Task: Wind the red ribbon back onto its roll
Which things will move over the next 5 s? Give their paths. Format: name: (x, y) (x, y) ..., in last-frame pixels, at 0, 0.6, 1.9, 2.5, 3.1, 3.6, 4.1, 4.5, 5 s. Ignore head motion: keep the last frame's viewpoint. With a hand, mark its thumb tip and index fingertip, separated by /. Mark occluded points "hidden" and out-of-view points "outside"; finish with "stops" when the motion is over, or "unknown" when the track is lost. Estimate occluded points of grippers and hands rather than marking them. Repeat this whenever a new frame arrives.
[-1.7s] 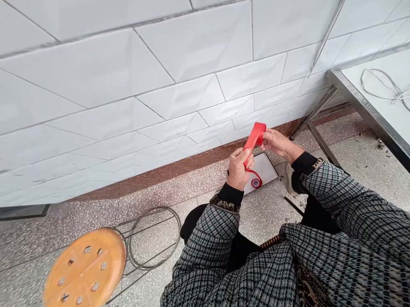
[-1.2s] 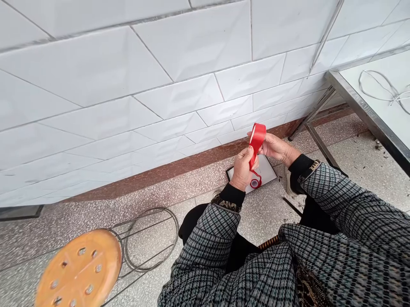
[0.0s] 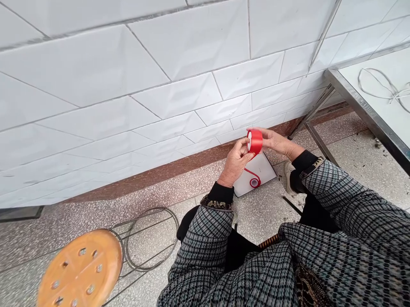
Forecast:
large red ribbon roll with white core: (255, 141) (257, 135) (258, 134) (258, 136) (259, 137) (260, 142) (258, 135) stops
left hand: (257, 154)/(253, 142) (253, 146)/(245, 146) (258, 150)/(256, 154) (258, 150)/(256, 157) (258, 149)/(252, 144) (261, 155)/(256, 143) (255, 146)/(250, 146) (253, 148)/(252, 158) (257, 145)/(257, 155)
right hand: (251, 144)/(247, 136) (253, 138)/(253, 128) (255, 133)/(255, 128) (252, 133)/(253, 134) (254, 138)/(251, 139) (253, 143)/(251, 148) unknown

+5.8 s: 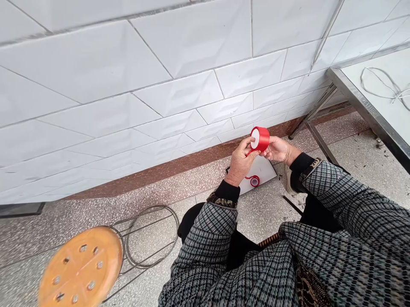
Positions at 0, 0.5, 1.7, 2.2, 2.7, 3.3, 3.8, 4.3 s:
large red ribbon roll with white core: (259, 139) (257, 136) (261, 129) (262, 131) (262, 133) (256, 133) (263, 128) (260, 126)
left hand: (260, 150)/(255, 141) (256, 146)/(251, 142) (262, 138)/(263, 149) (265, 142)/(255, 134) (264, 145)/(257, 133) (261, 142)/(254, 135) (254, 137)/(253, 145) (254, 141)/(257, 149)
right hand: (254, 140)/(252, 144) (257, 141)/(251, 129) (257, 133)/(259, 131) (256, 132)/(256, 134) (257, 133)/(257, 134) (254, 136)/(252, 129) (264, 132)/(260, 119) (256, 128)/(255, 123)

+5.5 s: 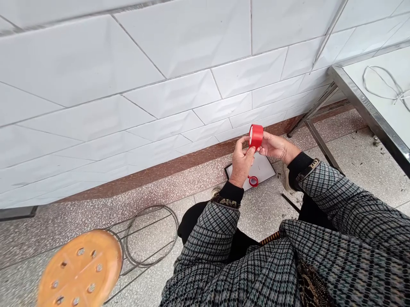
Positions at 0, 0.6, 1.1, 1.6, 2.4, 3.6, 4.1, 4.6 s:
large red ribbon roll with white core: (256, 136) (254, 139) (252, 139) (253, 138) (254, 138) (223, 141) (211, 144) (207, 145)
left hand: (256, 145)/(250, 140) (257, 150)/(251, 139) (253, 148)/(249, 142) (250, 144)/(247, 153) (254, 148)/(250, 140) (229, 149)/(223, 145) (217, 151)/(211, 147) (211, 151)/(209, 148)
right hand: (251, 137)/(252, 137) (249, 140)/(245, 142) (254, 142)/(250, 132) (253, 140)/(250, 133) (249, 140)/(250, 140) (260, 178)/(260, 180) unknown

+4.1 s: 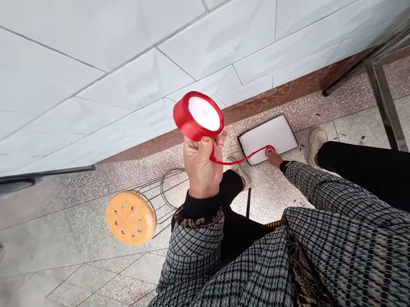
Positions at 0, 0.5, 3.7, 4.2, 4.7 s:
large red ribbon roll with white core: (199, 117) (190, 119) (13, 175) (35, 175) (43, 168)
small red ribbon spool: (270, 156) (271, 150) (308, 285) (282, 223) (309, 168)
left hand: (208, 132)/(201, 120) (197, 131)/(197, 121) (26, 178)/(34, 176) (11, 176)/(62, 158) (51, 166)/(54, 165)

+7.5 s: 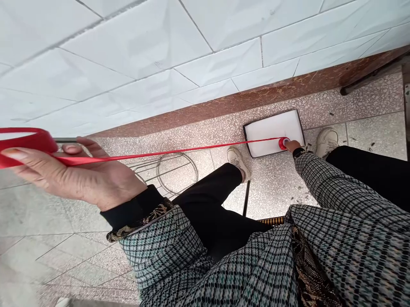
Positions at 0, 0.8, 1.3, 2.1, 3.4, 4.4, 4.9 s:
large red ribbon roll with white core: hidden (161, 95) (272, 111) (325, 82) (330, 84) (326, 102) (354, 81)

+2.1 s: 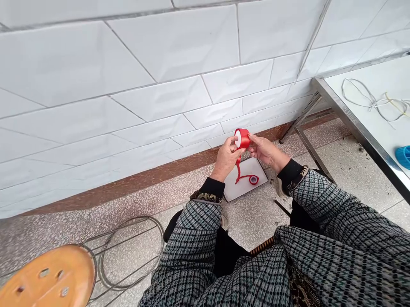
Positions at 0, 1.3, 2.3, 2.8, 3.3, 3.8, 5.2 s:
large red ribbon roll with white core: (242, 138) (243, 139) (246, 145) (252, 137) (251, 136) (249, 137) (249, 142)
left hand: (246, 150)/(239, 142) (246, 148)/(241, 141) (247, 155)/(245, 145) (245, 148)/(242, 154) (246, 143)/(248, 153) (250, 143)/(244, 138) (249, 147)/(246, 145)
right hand: (241, 131)/(246, 140) (243, 133)/(250, 142) (247, 148)/(239, 136) (256, 139)/(249, 126) (247, 139)/(247, 139) (243, 141)/(245, 143) (251, 145)/(247, 133)

